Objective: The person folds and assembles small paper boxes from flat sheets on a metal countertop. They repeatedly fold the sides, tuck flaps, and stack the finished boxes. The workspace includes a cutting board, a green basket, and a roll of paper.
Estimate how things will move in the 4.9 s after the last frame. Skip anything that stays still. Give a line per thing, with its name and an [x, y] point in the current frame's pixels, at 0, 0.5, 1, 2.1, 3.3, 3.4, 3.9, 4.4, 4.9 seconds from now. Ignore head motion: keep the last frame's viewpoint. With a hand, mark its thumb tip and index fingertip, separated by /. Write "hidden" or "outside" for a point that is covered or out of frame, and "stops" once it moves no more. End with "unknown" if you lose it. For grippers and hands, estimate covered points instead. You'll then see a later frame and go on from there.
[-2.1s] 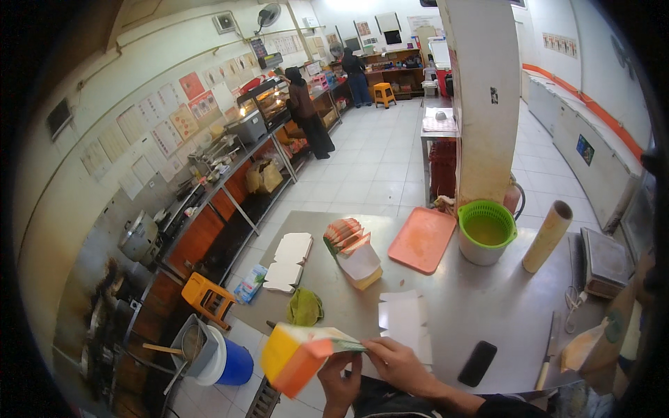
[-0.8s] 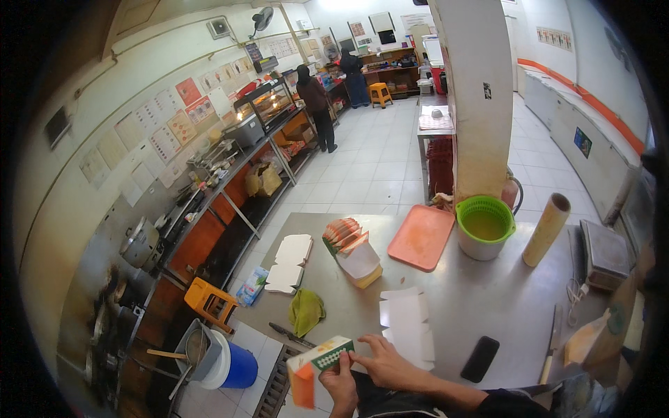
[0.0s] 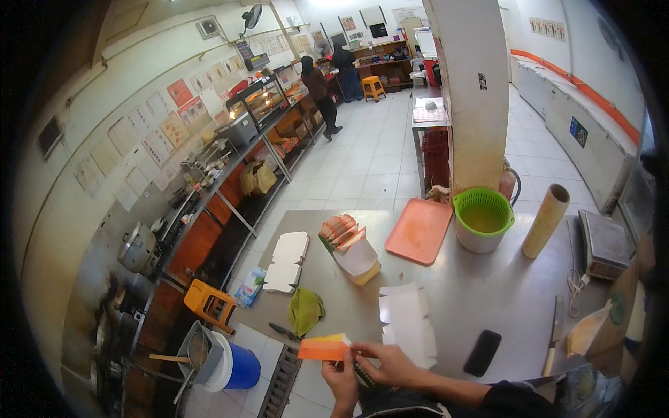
orange, green and yellow paper box: [328, 349] [341, 338] [343, 365] [399, 328] [379, 369] [376, 369] [384, 327] [372, 317] [393, 258]
left hand: [351, 352]/[341, 346] [368, 358]/[360, 349] [352, 362]/[344, 349] [327, 359]/[332, 351] [327, 332]/[348, 337] [321, 334]/[343, 333] [368, 353]/[366, 345] [356, 334]/[362, 341] [337, 226]/[331, 212]
right hand: [357, 366]/[355, 342] [363, 359]/[363, 344] [362, 363]/[358, 353] [410, 318]/[404, 303] [373, 347]/[382, 352] [375, 358]/[378, 357] [387, 317]/[391, 309] [373, 354]/[396, 302] [374, 287]/[404, 253]

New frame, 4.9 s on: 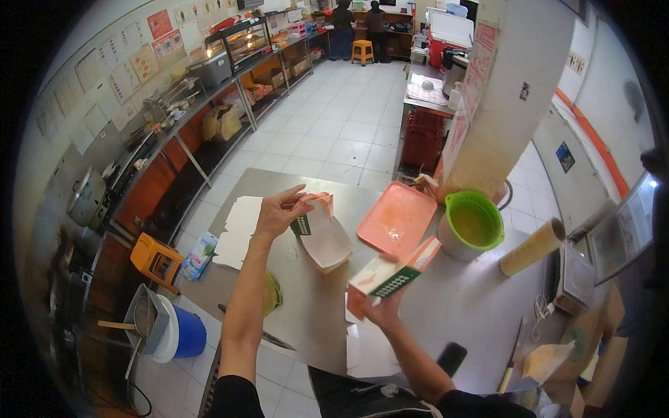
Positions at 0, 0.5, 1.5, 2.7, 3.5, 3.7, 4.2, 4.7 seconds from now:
orange, green and yellow paper box: [389, 276] [331, 244] stops
printed paper box blank with white inside: [371, 345] [371, 345] [372, 317] [377, 275] [373, 301] [375, 296] [379, 312] [426, 299]
left hand: [314, 210]/[307, 189] [279, 210]/[277, 208] [368, 355]/[366, 349] [396, 318]/[396, 297] [395, 334]/[396, 325] [397, 329]/[397, 319] [381, 315]/[389, 308] [418, 356]/[418, 349]
right hand: [353, 296]/[391, 258] [315, 258]/[352, 221] [407, 333]/[398, 329] [421, 336]/[430, 319] [417, 344]/[422, 335] [409, 344]/[414, 331] [397, 358]/[411, 324] [427, 336]/[411, 334]

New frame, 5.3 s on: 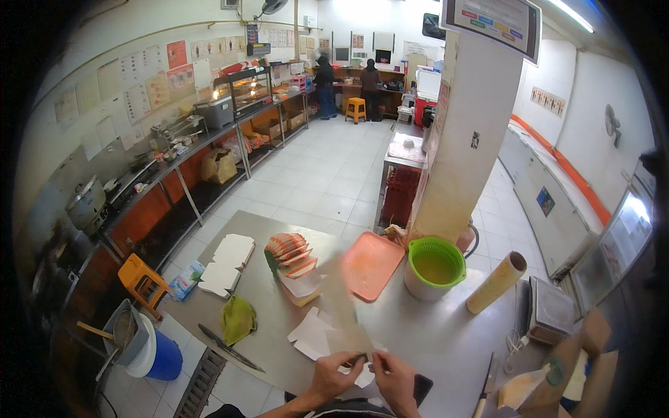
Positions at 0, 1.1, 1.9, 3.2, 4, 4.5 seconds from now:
printed paper box blank with white inside: [346, 317] [318, 315] [355, 337] [315, 390] [359, 351] [353, 361]
left hand: [361, 361]/[361, 354] [361, 359]/[360, 347] [365, 384]/[364, 371] [346, 378]/[345, 372] [351, 365]/[350, 349] [359, 371]/[360, 364]
right hand: [375, 359]/[376, 354] [369, 357]/[370, 352] [361, 372]/[363, 350] [361, 387]/[361, 378] [369, 376]/[372, 364] [373, 375]/[376, 370]

